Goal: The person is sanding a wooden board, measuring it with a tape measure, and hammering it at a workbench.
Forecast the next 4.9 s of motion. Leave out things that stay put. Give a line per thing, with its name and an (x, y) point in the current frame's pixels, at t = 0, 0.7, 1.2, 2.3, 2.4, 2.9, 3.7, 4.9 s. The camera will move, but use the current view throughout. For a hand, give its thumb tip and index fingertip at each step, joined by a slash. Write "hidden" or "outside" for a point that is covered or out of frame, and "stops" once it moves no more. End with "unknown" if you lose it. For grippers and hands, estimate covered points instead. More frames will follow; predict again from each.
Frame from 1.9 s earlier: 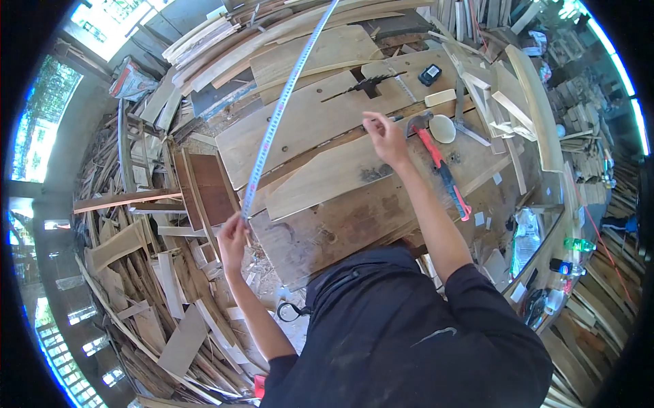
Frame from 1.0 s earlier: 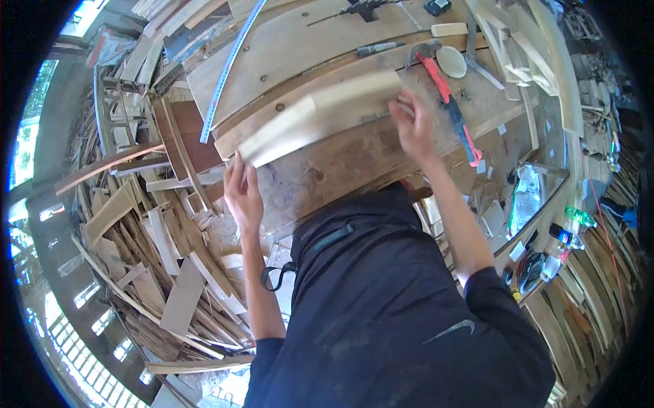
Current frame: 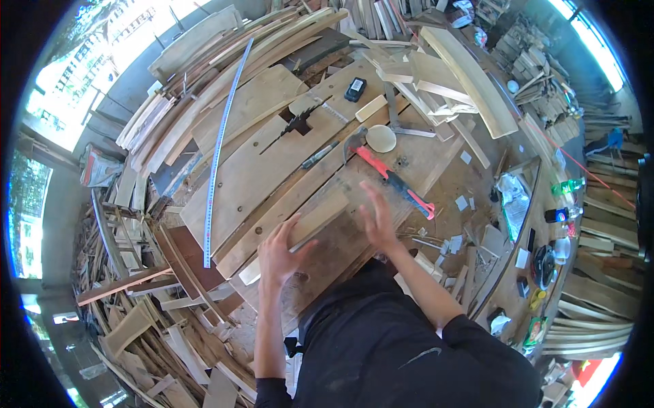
tapered wooden board with dark stain: (301, 233) (305, 240) (302, 238) (252, 227) (248, 233) (245, 219) (219, 199) (217, 206)
wide curved wooden board: (472, 80) (472, 80) (472, 80) (472, 80) (472, 80) (472, 80) (471, 74) (307, 256)
left hand: (313, 243)/(297, 214) (295, 266)/(288, 243) (292, 270)/(281, 259) (237, 228)/(226, 227) (251, 238)/(220, 223) (269, 247)/(234, 222) (233, 224)/(215, 204) (306, 287)/(307, 243)
right hand: (363, 206)/(366, 184) (365, 173)/(359, 166) (380, 210)/(366, 203) (407, 210)/(396, 202) (406, 210)/(396, 202) (403, 208)/(397, 200) (475, 101)/(497, 80) (357, 267)/(329, 233)

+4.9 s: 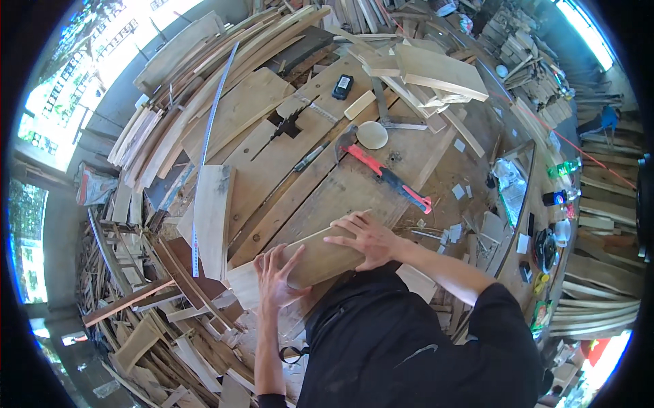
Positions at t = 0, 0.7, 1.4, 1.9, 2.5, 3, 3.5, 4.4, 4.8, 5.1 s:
long measuring tape strip: (204, 151) (204, 151) (204, 151) (204, 151) (204, 151) (204, 151) (204, 151) (385, 184) (379, 194) (376, 194)
wide curved wooden board: (307, 261) (313, 241) (305, 229) (303, 226) (301, 233) stops
round pale sanding disc: (372, 135) (372, 135) (333, 212) (297, 248) (251, 192) (252, 174) stops
left hand: (308, 291)/(305, 248) (320, 267)/(306, 231) (344, 236)/(336, 205) (314, 260)/(298, 235) (258, 202)/(257, 186) (198, 210)/(184, 205) (191, 252)/(192, 251) (263, 287)/(263, 286) (255, 279)/(252, 276) (254, 285)/(250, 282)
right hand: (357, 267)/(326, 236) (384, 145)/(381, 140) (348, 223)/(346, 209) (374, 191)/(374, 177) (336, 202)/(335, 188) (338, 201)/(337, 189) (335, 201)/(333, 191) (363, 189)/(358, 190) (376, 183)/(385, 198) (367, 191)/(375, 174)

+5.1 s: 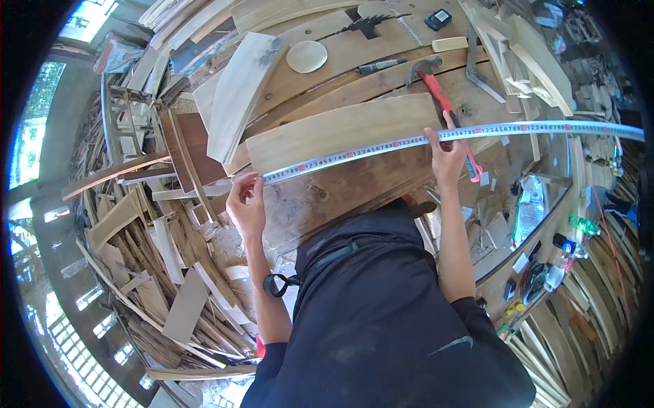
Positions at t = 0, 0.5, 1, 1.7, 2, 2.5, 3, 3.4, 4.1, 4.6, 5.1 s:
long measuring tape strip: (441, 136) (444, 138) (456, 137) (453, 137) (450, 105) (447, 112) (448, 153) (456, 157) (446, 157) (443, 154) (445, 140)
left hand: (259, 180)/(255, 175) (256, 186)/(253, 185) (254, 186)/(253, 186) (253, 188)/(252, 191) (252, 191)/(251, 194) (253, 181)/(251, 186) (246, 141)/(243, 144) (244, 142)/(241, 145) (252, 185)/(252, 188) (253, 185)/(253, 192) (252, 179)/(250, 186)
right hand: (428, 129)/(442, 116) (440, 130)/(446, 126) (445, 129)/(444, 131) (442, 130)/(445, 131) (428, 105)/(433, 105) (432, 108)/(435, 106) (446, 147)/(465, 145) (445, 148)/(460, 146) (451, 149)/(459, 145) (448, 146)/(450, 147) (446, 133)/(450, 141)

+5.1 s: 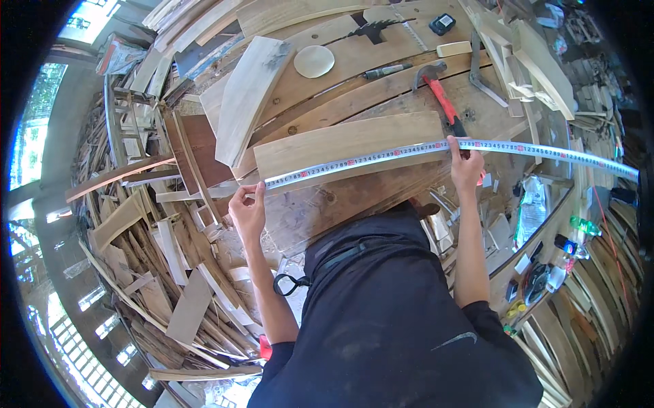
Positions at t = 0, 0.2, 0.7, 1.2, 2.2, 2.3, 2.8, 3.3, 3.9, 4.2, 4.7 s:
long measuring tape strip: (450, 145) (454, 145) (455, 124) (455, 112) (454, 148) (454, 154) (454, 157) (452, 159) (451, 160) (453, 159) (461, 129)
left hand: (261, 182)/(259, 189) (262, 180)/(259, 188) (253, 161)/(249, 169) (254, 161)/(249, 169) (252, 152)/(247, 156) (254, 149)/(248, 153) (252, 148)/(247, 153) (250, 166)/(247, 173) (263, 191)/(261, 197) stops
right hand: (450, 138)/(454, 145) (448, 138)/(452, 144) (442, 120)/(447, 127) (440, 108)/(446, 117) (456, 140)/(457, 139) (453, 147)/(455, 149) (448, 151)/(450, 153) (452, 153)/(454, 154) (455, 153)/(457, 154) (452, 152)/(454, 153) (448, 126)/(452, 127)

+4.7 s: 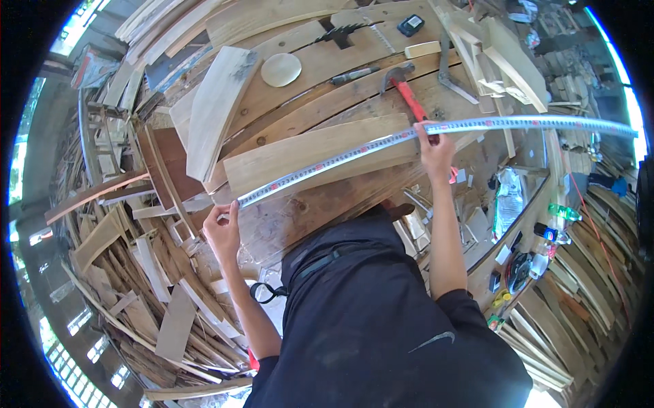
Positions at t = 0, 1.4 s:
long measuring tape strip: (429, 129) (435, 159)
left hand: (235, 202)/(232, 209) (219, 157)/(215, 164)
right hand: (417, 126)/(421, 127) (413, 154)/(416, 155)

